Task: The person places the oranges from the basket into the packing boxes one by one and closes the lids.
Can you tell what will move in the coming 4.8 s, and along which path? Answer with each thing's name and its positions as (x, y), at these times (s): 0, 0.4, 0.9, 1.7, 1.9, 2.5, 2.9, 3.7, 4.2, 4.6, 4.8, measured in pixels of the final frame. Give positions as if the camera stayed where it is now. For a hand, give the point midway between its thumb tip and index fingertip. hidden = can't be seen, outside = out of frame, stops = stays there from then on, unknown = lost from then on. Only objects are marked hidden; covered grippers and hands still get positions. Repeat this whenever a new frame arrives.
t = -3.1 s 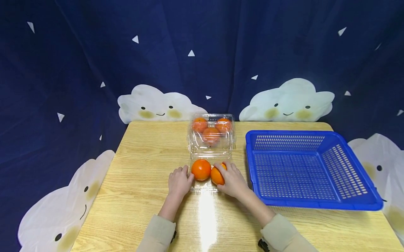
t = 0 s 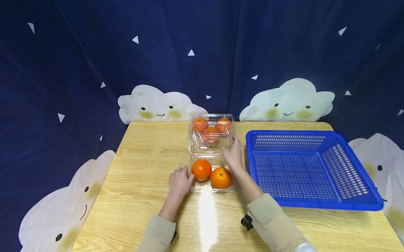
left hand: (192, 172) (192, 171) (192, 171) (192, 172) (192, 172) (192, 171) (192, 171) (191, 171) (190, 171) (186, 160) (185, 157)
right hand: (229, 140) (229, 138) (229, 135) (229, 132) (229, 131) (230, 131) (230, 132) (232, 140) (232, 144) (233, 149) (233, 151)

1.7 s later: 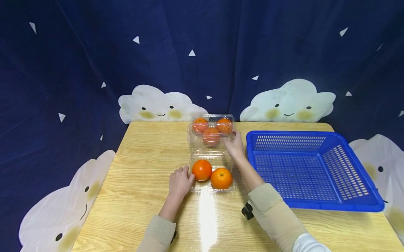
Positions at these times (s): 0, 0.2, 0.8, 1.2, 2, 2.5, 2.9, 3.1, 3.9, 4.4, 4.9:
left hand: (192, 172) (192, 172) (192, 171) (192, 171) (191, 171) (190, 171) (186, 160) (185, 157) (190, 156) (193, 162) (196, 169)
right hand: (229, 133) (229, 131) (230, 131) (231, 133) (232, 140) (232, 144) (233, 150) (233, 152) (233, 159) (232, 164) (230, 172)

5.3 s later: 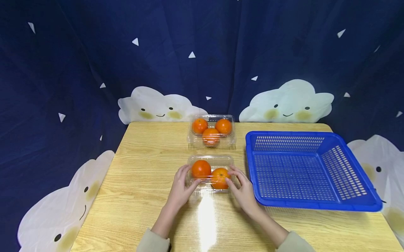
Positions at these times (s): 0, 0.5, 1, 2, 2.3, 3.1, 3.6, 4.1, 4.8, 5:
left hand: (198, 173) (199, 177) (197, 178) (189, 181) (191, 186) (192, 187) (192, 188) (192, 187) (191, 186) (190, 181)
right hand: (229, 177) (228, 183) (231, 183) (236, 183) (235, 186) (233, 190) (233, 190) (233, 191) (236, 183) (236, 181)

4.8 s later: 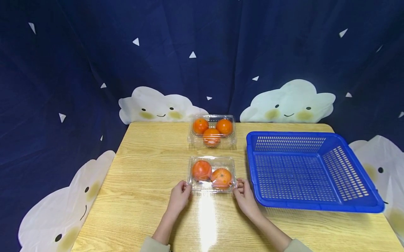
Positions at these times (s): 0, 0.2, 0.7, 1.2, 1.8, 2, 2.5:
left hand: (192, 187) (190, 181) (197, 180) (203, 181) (204, 179) (204, 176) unknown
right hand: (237, 184) (237, 181) (229, 180) (222, 182) (221, 181) (221, 178) unknown

